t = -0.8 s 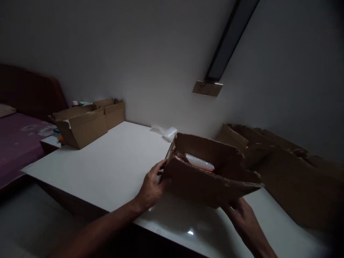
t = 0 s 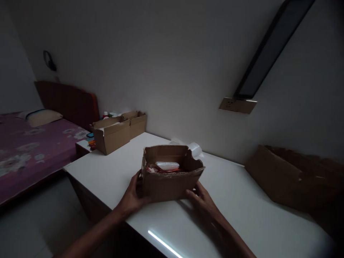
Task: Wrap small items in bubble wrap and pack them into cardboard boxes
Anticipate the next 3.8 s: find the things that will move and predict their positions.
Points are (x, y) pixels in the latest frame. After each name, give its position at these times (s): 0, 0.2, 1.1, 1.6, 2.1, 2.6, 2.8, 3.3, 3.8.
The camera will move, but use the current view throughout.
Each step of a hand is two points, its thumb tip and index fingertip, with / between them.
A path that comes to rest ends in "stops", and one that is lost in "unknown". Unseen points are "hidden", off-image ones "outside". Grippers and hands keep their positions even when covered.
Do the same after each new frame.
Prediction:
small cardboard box with red snack packets: (171, 174) (157, 165) (151, 147) (149, 133) (147, 129) stops
rolled bubble wrap bundle: (167, 166) (156, 157) (150, 140) hidden hidden hidden hidden hidden hidden
left hand: (150, 196)/(142, 170) (143, 183)/(134, 157) (143, 163)/(132, 146) (147, 146)/(135, 135) (146, 141)/(134, 132) (145, 140)/(133, 131) (144, 139)/(133, 131) (144, 141)/(132, 134) (148, 162)/(144, 155)
right hand: (187, 189)/(184, 177) (174, 181)/(172, 172) (160, 165)/(161, 157) (161, 165)/(160, 165) (161, 165)/(159, 165) (161, 166)/(159, 165) (161, 166)/(159, 166) (161, 166)/(160, 165) (162, 181)/(163, 182)

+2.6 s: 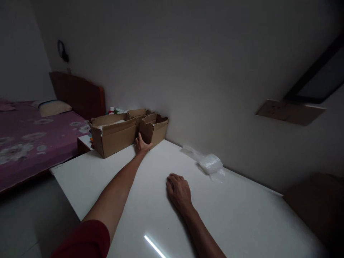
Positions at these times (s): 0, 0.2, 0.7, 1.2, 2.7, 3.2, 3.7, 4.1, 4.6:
cardboard box with white snack bag: hidden hidden hidden hidden hidden hidden outside outside (177, 191)
left hand: (151, 143)/(139, 132) (151, 143)/(139, 132) (149, 145)/(136, 135) (152, 173)/(148, 162) outside/(222, 239) outside/(189, 224) outside/(205, 240) (185, 250)/(180, 211) (153, 202)/(150, 181)
right hand: (169, 181)/(166, 180) (169, 181)/(166, 180) (169, 181)/(167, 180) (170, 206)/(170, 207) unknown

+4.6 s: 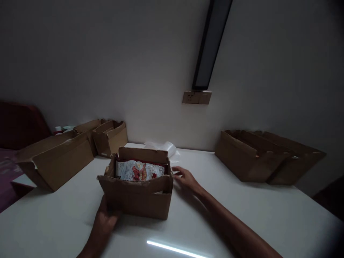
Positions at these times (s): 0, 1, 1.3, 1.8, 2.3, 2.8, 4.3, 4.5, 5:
cardboard box with white snack bag: (139, 184) (139, 185) (140, 184) (140, 182) (144, 181) (171, 178) (176, 183) stops
bubble wrap sheet: (169, 149) (169, 149) (169, 149) (187, 154) (230, 244) (225, 250) outside outside outside
left hand: (117, 205)/(113, 188) (118, 204)/(111, 191) (120, 202)/(115, 189) (122, 204)/(118, 190) (128, 203)/(123, 189) (150, 200)/(145, 183) outside/(174, 246) outside outside
right hand: (174, 176)/(170, 168) (172, 149)/(175, 147) (175, 146)/(176, 147) (198, 143)/(201, 147) (228, 208)/(229, 212) (208, 209)/(202, 197) outside/(220, 252) outside outside

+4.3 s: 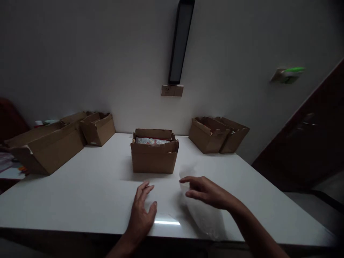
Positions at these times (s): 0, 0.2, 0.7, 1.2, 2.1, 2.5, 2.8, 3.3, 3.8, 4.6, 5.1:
bubble wrap sheet: (202, 211) (181, 225) (173, 219) (170, 225) (166, 210) (167, 211) (166, 210) (164, 209) (164, 209) (158, 205) (158, 207)
left hand: (150, 201)/(153, 187) (156, 216)/(166, 192) (156, 222)/(166, 217) (157, 229)/(163, 230) (151, 221)/(159, 214) (150, 221)/(157, 219) (150, 222)/(156, 219) (149, 232)/(157, 223) (149, 232)/(156, 229) (149, 232)/(153, 232) (148, 227)/(152, 228)
right hand: (185, 193)/(179, 184) (168, 217)/(160, 207) (180, 232)/(172, 218) (171, 229)/(166, 219) (169, 195)/(165, 188) (178, 207)/(175, 197) (177, 205)/(174, 202) (170, 199)/(167, 192) (172, 238)/(169, 214) (168, 232)/(163, 226) (173, 226)/(171, 218)

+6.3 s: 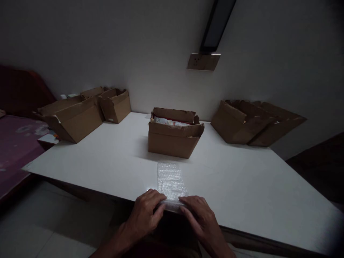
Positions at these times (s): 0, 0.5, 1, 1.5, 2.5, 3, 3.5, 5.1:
cardboard box with white snack bag: (175, 134) (175, 134) (175, 134) (175, 134) (175, 134) (177, 133) (176, 133) (199, 136)
bubble wrap sheet: (171, 188) (171, 184) (171, 182) (169, 178) (172, 189) (195, 166) (221, 140) hidden
left hand: (163, 203)/(167, 202) (164, 197)/(167, 188) (162, 184)/(163, 178) (162, 184)/(154, 168) (169, 186)/(168, 179) (158, 133)/(164, 128) (156, 143)/(163, 141) (178, 136)/(174, 127)
right hand: (185, 206)/(180, 199) (183, 198)/(178, 190) (182, 195)/(180, 183) (179, 186)/(177, 181) (178, 192)/(176, 186) unknown

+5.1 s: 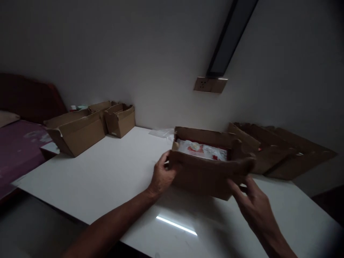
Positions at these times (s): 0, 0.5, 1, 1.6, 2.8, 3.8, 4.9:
cardboard box with white snack bag: (205, 165) (144, 158) (101, 142) (95, 141) stops
cardboard box with red snack bags: (258, 148) (258, 148) (258, 148) (258, 148) (203, 174) (158, 160) (166, 153)
flat bubble wrap sheet: (162, 133) (162, 133) (162, 133) (162, 133) (162, 133) (172, 134) (204, 206)
left hand: (181, 163)/(177, 151) (124, 173)/(117, 162) unknown
right hand: (227, 177)/(227, 173) (162, 164)/(163, 156) (117, 144)/(120, 135) (116, 168)/(118, 166) (229, 181)/(221, 176) (181, 146)/(182, 142) (202, 229)/(198, 232)

